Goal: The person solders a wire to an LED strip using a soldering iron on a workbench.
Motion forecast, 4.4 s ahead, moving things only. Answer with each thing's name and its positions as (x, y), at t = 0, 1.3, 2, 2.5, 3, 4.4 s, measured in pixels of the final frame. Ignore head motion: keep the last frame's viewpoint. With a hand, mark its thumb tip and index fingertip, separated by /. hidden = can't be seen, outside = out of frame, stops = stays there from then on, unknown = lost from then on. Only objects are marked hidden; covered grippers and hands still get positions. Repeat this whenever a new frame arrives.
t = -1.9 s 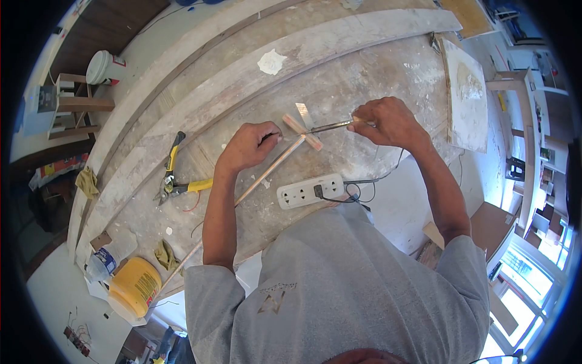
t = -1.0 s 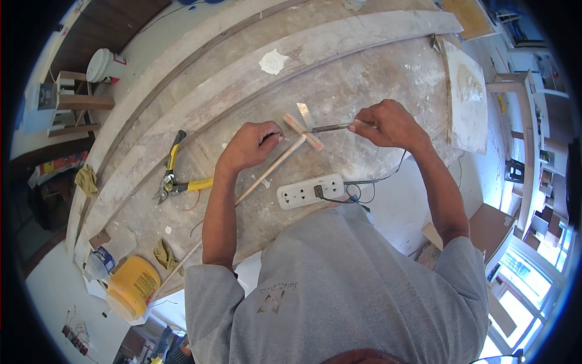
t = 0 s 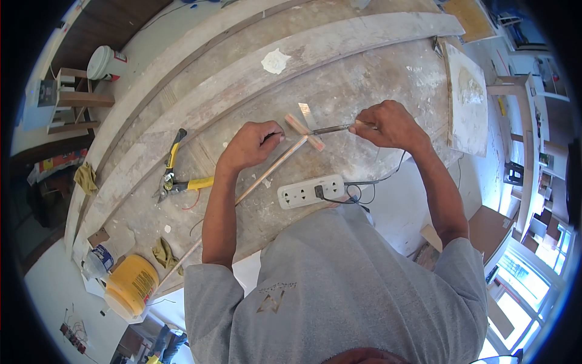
right hand: (354, 127)/(368, 127) (354, 119)/(360, 112) (354, 121)/(365, 120) (361, 125)/(367, 119) (373, 128)/(365, 116) (372, 126)/(362, 114)

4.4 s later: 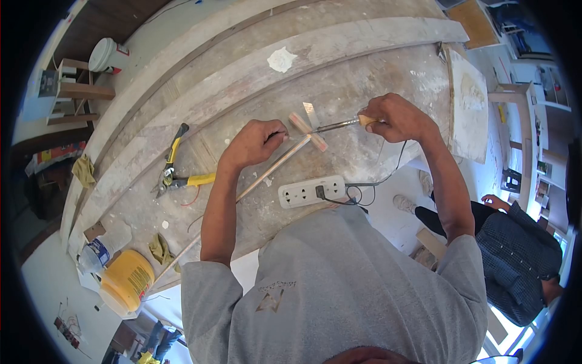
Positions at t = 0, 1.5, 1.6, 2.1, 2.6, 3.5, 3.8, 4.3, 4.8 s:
soldering iron with wooden handle: (355, 121) (356, 127) (356, 127) (357, 124) (353, 112) (351, 113) (351, 113) (348, 109) (348, 108)
right hand: (375, 128)/(366, 116) (371, 132)/(378, 129) (370, 132)/(379, 131) (371, 128)/(379, 126) (372, 118)/(362, 108) (368, 116)/(356, 104) (367, 114)/(356, 104) (367, 108)/(352, 97) (367, 105)/(351, 96)

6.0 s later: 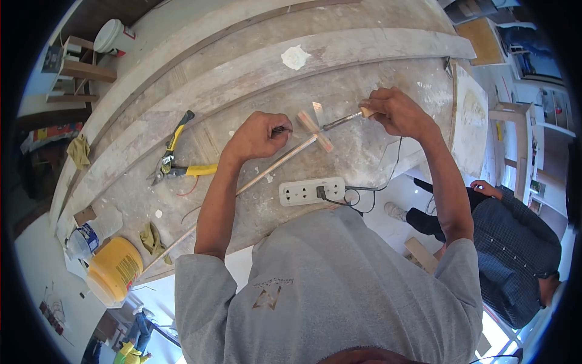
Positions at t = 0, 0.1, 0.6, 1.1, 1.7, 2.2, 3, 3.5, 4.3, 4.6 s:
soldering iron with wooden handle: (358, 114) (358, 114) (366, 117) (368, 122) (367, 129) (368, 132) (381, 129) (380, 140) (394, 137) (391, 137)
small coil of solder wire: (283, 130) (283, 130) (283, 132) (280, 132) (268, 128) (287, 133) (168, 207) (223, 141) (232, 83) (232, 83)
left hand: (285, 133)/(286, 130) (284, 133)/(286, 130) (281, 135)/(286, 130) (278, 137)/(282, 131) (269, 130)/(269, 125) (285, 137)/(289, 128) (167, 211)/(165, 208) (216, 146)/(215, 139) (184, 209)/(183, 205) (190, 212)/(189, 208)
right hand: (376, 116)/(364, 104) (377, 116)/(365, 105) (383, 122)/(372, 108) (385, 130)/(376, 115) (378, 137)/(372, 119) (379, 140)/(374, 122) (386, 140)/(384, 125) (384, 151)/(383, 135) (394, 147)/(395, 131) (392, 148)/(393, 131)

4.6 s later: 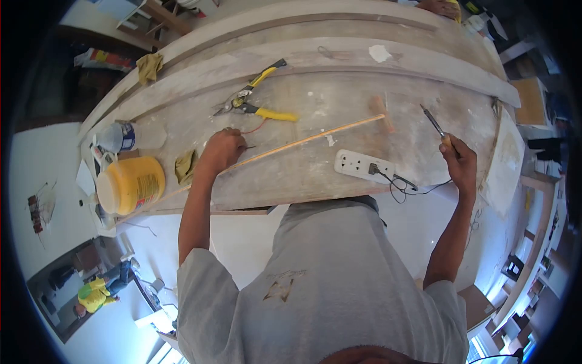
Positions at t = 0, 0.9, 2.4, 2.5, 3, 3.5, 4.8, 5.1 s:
soldering iron with wooden handle: (443, 136) (447, 142) (425, 122) (425, 123) (425, 126) (396, 124) stops
long orange LED strip: (255, 158) (255, 158) (255, 158) (255, 158) (255, 158) (282, 155) (298, 140) (303, 138)
short black wire: (246, 147) (376, 74) (389, 92) (388, 92) (340, 90) (296, 130) (302, 129) (303, 127)
small wooden block: (383, 114) (383, 114) (383, 114) (383, 114) (383, 114) (395, 110) stops
left hand: (243, 149)/(242, 146) (371, 78)/(379, 76) (389, 96)/(389, 95) (389, 96)/(389, 96) (345, 86)/(349, 82) (305, 154)/(303, 141) (310, 138)/(310, 132) (311, 136)/(312, 130)
right hand: (443, 144)/(445, 132) (450, 153)/(452, 143) (433, 130)/(433, 119) (433, 130)/(433, 121) (416, 134)/(423, 131) (398, 126)/(409, 125) stops

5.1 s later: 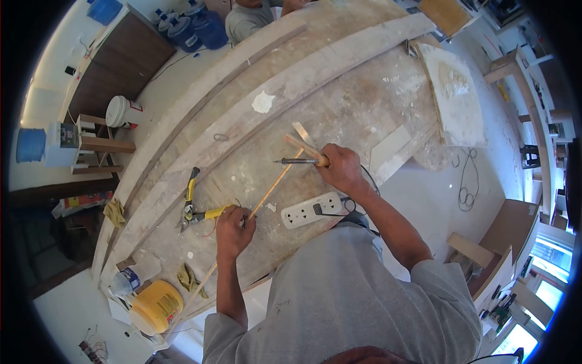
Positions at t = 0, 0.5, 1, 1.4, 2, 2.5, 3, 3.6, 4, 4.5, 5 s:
soldering iron with wooden handle: (313, 161) (316, 161) (314, 164) (313, 165) (324, 162) (358, 148) (370, 144) (346, 127) (341, 125) stops
short black wire: (242, 213) (246, 171) (272, 172) (265, 166) (259, 140) (273, 116) (295, 118) (305, 126) stops
left hand: (251, 217)/(248, 213) (255, 177)/(255, 168) (280, 181)/(277, 176) (268, 168)/(273, 162) (254, 140)/(261, 133) (273, 120)/(275, 114) (296, 118)/(296, 117) (305, 127)/(305, 125) (308, 130)/(306, 128) stops
right hand: (319, 162)/(326, 155) (315, 163)/(326, 154) (320, 164)/(323, 155) (319, 164)/(323, 156) (319, 165)/(328, 152) (352, 157)/(361, 149) (383, 152)/(378, 138) (366, 126)/(353, 118) (359, 122)/(347, 115) (356, 124)/(344, 115) (355, 123)/(342, 115)

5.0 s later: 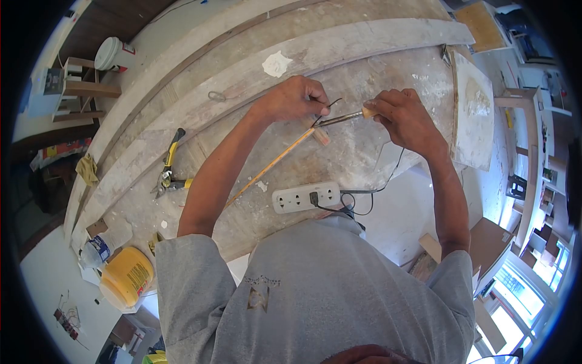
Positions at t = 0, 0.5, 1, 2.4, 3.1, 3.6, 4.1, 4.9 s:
soldering iron with wooden handle: (361, 113) (360, 112) (361, 113) (339, 137) (328, 141) (367, 118) (366, 121) (385, 121)
long orange LED strip: (234, 199) (234, 199) (234, 199) (234, 199) (267, 164) (195, 243) (194, 254) (206, 250)
short black wire: (326, 109) (326, 110) (326, 110) (324, 110) (264, 176) (274, 147) hidden hidden
left hand: (327, 110)/(323, 108) (326, 111)/(323, 108) (327, 111)/(324, 108) (323, 112)/(323, 106) (265, 175)/(264, 176) (270, 159)/(268, 152) (294, 173)/(293, 171) (327, 194)/(328, 190)
right hand: (381, 116)/(370, 104) (381, 116)/(370, 103) (382, 119)/(369, 103) (320, 141)/(334, 139) (314, 145)/(327, 143) (346, 127)/(355, 124) (346, 127)/(359, 124) (368, 125)/(378, 124)

